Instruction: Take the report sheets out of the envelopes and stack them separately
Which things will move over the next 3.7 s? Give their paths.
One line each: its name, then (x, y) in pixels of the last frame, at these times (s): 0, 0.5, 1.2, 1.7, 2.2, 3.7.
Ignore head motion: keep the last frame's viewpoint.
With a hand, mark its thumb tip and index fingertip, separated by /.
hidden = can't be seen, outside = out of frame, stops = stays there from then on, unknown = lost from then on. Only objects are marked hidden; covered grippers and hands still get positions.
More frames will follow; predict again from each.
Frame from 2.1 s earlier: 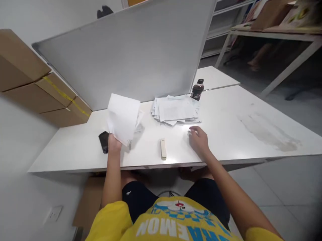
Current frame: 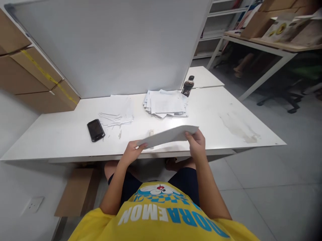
pale blue sheets with logo: (168, 137) (195, 142) (175, 161) (175, 160) (176, 143) (170, 104)
left hand: (146, 144)/(144, 142) (174, 152)/(182, 147) (148, 152)/(149, 154) (153, 147)/(155, 140) (153, 148)/(153, 139) (122, 121)/(124, 118)
right hand: (184, 132)/(183, 131) (209, 139)/(212, 140) (191, 159)/(193, 158) (191, 159)/(193, 155) (193, 135)/(191, 130) (187, 118)/(187, 117)

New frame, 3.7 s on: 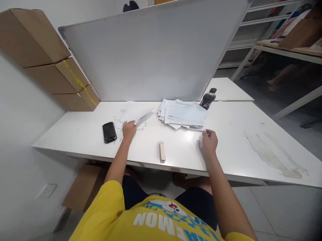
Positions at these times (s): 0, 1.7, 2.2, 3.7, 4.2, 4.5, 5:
blank-backed white sheets: (144, 118) hidden (140, 141) (172, 175) (175, 175) (182, 173) (188, 170)
cream stapler: (163, 151) (163, 151) (163, 151) (170, 145) (168, 146) stops
right hand: (205, 132)/(205, 130) (154, 151)/(153, 143) (158, 144)/(155, 130) (193, 184)/(188, 182) (195, 184)/(191, 180) (204, 183)/(198, 178) (211, 180)/(205, 176)

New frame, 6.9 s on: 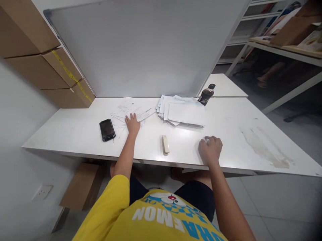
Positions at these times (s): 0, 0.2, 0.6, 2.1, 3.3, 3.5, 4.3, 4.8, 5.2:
printed report sheets: (141, 115) (143, 115) (144, 119) (140, 129) (135, 146) (137, 151) (158, 181) (170, 150) (171, 144)
left hand: (138, 121)/(135, 114) (136, 120)/(138, 117) (137, 124)/(139, 121) (126, 134)/(128, 126) (126, 160)/(128, 148) (124, 161)/(127, 155) (145, 162)/(151, 163) (144, 152)/(140, 141) (154, 147)/(150, 143)

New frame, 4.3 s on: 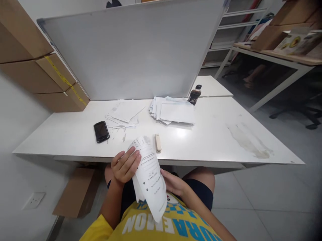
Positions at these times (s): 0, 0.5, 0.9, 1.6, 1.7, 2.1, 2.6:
printed report sheets: (149, 177) (161, 148) (163, 142) (170, 152) (170, 149) (167, 147) (166, 148)
left hand: (136, 158)/(142, 159) (136, 151)/(131, 139) (147, 146)/(144, 143) (154, 149)/(155, 149) (153, 149)/(154, 149) (147, 152)/(147, 148) (146, 150)/(143, 147)
right hand: (158, 170)/(149, 171) (175, 153)/(174, 148) (176, 151)/(179, 142) (185, 151)/(182, 150) stops

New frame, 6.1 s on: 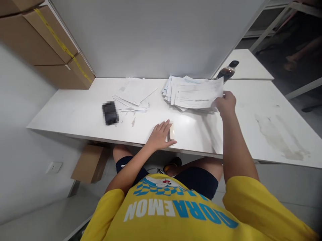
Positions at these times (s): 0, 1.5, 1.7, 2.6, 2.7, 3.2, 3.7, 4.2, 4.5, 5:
plain white sheets: hidden (131, 96) (132, 96) (128, 92) (133, 90) (180, 117) (215, 141) (220, 133) (224, 132) (216, 136)
cream stapler: (171, 132) (169, 135) (170, 138) (170, 137) (170, 136) (170, 132) (170, 127) stops
left hand: (177, 142)/(173, 125) (174, 145)/(171, 126) (174, 146)/(169, 133) unknown
right hand: (218, 100)/(219, 94) (139, 106)/(139, 102) (135, 104)/(138, 101) (137, 96)/(135, 90) (140, 91)/(138, 86) (173, 145)/(176, 133) (216, 143)/(233, 129) (240, 140)/(234, 141) (241, 139)/(240, 140) (235, 139)/(236, 136)

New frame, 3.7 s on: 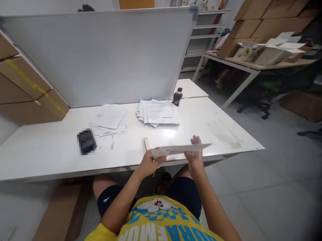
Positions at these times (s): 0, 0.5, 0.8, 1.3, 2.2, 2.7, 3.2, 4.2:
plain white sheets: (179, 149) (183, 141) (187, 141) (184, 145) (169, 171) (169, 167) (172, 160) (176, 116)
left hand: (166, 154)/(166, 156) (163, 146)/(164, 143) (165, 152)/(166, 145) (169, 152)/(166, 145) (151, 170)/(150, 172) (150, 163)/(147, 172) (151, 161)/(151, 150) (137, 146)/(138, 136)
right hand: (183, 151)/(192, 137) (200, 144)/(198, 146) (201, 143)/(202, 144) (198, 144)/(199, 142) (184, 162)/(181, 163) (187, 162)/(183, 161) (186, 154)/(183, 153) (201, 114)/(196, 110)

